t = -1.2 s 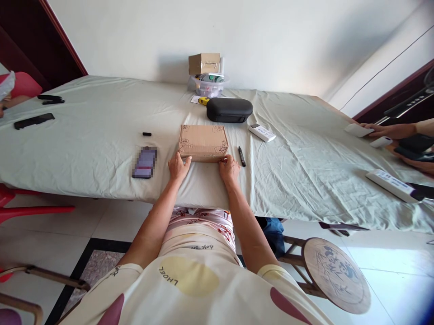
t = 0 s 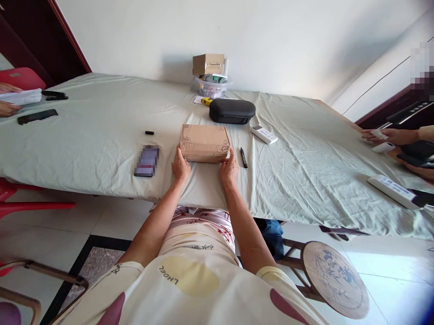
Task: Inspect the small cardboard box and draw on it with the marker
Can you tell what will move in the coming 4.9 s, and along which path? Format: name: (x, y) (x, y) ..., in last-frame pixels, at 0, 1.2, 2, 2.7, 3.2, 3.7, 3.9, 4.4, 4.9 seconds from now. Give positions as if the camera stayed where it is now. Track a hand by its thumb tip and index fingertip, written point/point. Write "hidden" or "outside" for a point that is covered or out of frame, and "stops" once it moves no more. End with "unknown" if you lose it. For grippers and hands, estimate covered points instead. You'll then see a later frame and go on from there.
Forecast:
black marker: (243, 157) (243, 157) (242, 152) (235, 157) (248, 146) (212, 159) (203, 164) (204, 164) (200, 162)
left hand: (183, 161)/(177, 146) (198, 159)/(202, 145) (191, 160)/(193, 145) (185, 153)/(184, 143) (189, 149)/(186, 143) (190, 148)/(188, 143) (189, 149)/(187, 142) (191, 152)/(188, 141) (191, 153)/(189, 141)
right hand: (226, 164)/(228, 150) (205, 158)/(205, 147) (234, 161)/(239, 154) (233, 164)/(230, 161) (232, 153)/(243, 145) (208, 162)/(207, 159) (200, 167)/(197, 161) (200, 166)/(197, 162) (195, 164)/(194, 160)

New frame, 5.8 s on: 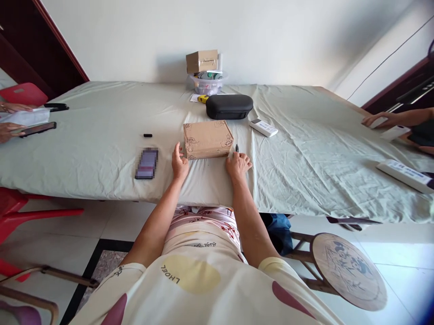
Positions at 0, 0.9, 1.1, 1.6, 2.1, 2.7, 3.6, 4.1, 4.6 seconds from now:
smartphone with lit screen: (146, 163) (150, 160) (154, 160) (181, 154) (192, 159) (154, 157) (153, 163) stops
left hand: (184, 157)/(178, 143) (158, 168)/(141, 166) (159, 169)/(143, 165) (189, 168)/(169, 158) (201, 172)/(180, 163) (159, 167)/(144, 160) (200, 148)/(194, 140) (203, 154)/(202, 143) (204, 157)/(208, 144)
right hand: (229, 158)/(232, 155) (235, 155)/(238, 146) (236, 151)/(238, 142) (194, 182)/(189, 172) (197, 187)/(197, 185) (220, 148)/(217, 148) (226, 151)/(234, 141) (217, 156)/(218, 143) (217, 158)/(216, 144)

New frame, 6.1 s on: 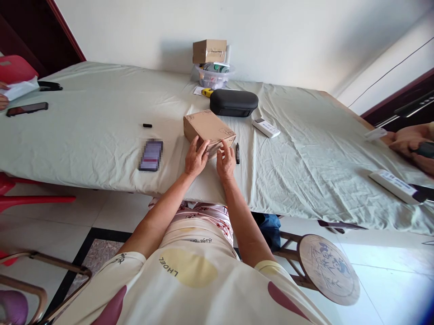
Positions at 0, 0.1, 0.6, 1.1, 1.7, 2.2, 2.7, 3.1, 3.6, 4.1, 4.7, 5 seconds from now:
small cardboard box with doodles: (209, 132) (210, 132) (209, 132) (207, 132) (210, 130) (206, 131) (205, 130) (202, 128) (204, 128) (205, 128) (203, 134) (202, 138)
left hand: (207, 151)/(207, 141) (207, 151)/(207, 142) (207, 151)/(205, 143) (203, 148)/(201, 143) (195, 148)/(192, 146) (201, 147)/(192, 140) (200, 147)/(191, 133) (199, 145)/(184, 132) (197, 142)/(180, 133) (201, 145)/(184, 134) unknown
right hand: (219, 150)/(220, 140) (223, 149)/(225, 139) (223, 148)/(233, 137) (226, 149)/(230, 141) (227, 148)/(232, 137) (218, 150)/(220, 138) (211, 154)/(212, 149) (215, 153)/(215, 147) (210, 154)/(205, 146) (206, 157)/(202, 147) (215, 152)/(213, 141) (225, 147)/(225, 140)

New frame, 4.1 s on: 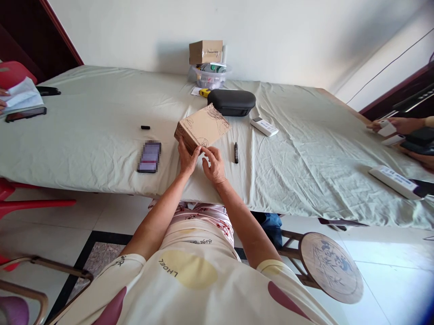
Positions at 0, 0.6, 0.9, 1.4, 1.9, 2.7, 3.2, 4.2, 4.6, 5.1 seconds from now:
small cardboard box with doodles: (202, 128) (201, 134) (200, 139) (203, 139) (204, 137) (203, 136) (204, 136) (204, 132) (206, 139) (204, 136)
right hand: (204, 158)/(200, 147) (213, 153)/(211, 141) (224, 147)/(224, 140) (225, 147)/(226, 140) (226, 148)/(226, 144) (211, 151)/(232, 140) (211, 151)/(230, 137) (232, 145)/(229, 144) (233, 144)/(228, 147) (222, 155)/(221, 153)

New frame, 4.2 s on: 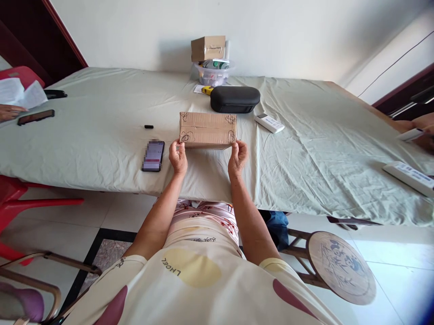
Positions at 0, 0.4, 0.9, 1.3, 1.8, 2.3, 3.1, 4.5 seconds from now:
left hand: (180, 142)/(180, 141) (183, 142)/(180, 141) (183, 152)/(183, 147) (186, 153)/(183, 147) (201, 155)/(188, 142) (194, 155)/(184, 142) (184, 155)/(179, 143) (197, 149)/(187, 137)
right hand: (236, 143)/(233, 142) (236, 142)/(231, 145) (226, 153)/(225, 151) (223, 157)/(225, 153) (210, 154)/(237, 139) (217, 153)/(236, 138) unknown

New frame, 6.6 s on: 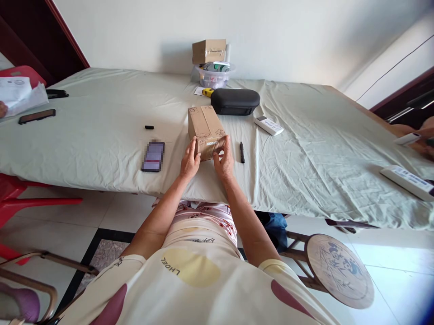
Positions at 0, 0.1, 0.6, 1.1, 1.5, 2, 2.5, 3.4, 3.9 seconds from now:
left hand: (200, 151)/(195, 137) (200, 152)/(195, 137) (199, 152)/(193, 137) (194, 149)/(189, 145) (188, 149)/(185, 148) (187, 152)/(186, 149) (197, 154)/(194, 140) (190, 152)/(187, 138) (191, 148)/(183, 138)
right hand: (216, 151)/(225, 135) (215, 152)/(226, 135) (215, 153)/(224, 135) (215, 153)/(217, 138) (213, 155)/(211, 140) (217, 153)/(217, 139) (215, 154)/(215, 143) (213, 157)/(214, 147) (219, 150)/(218, 147)

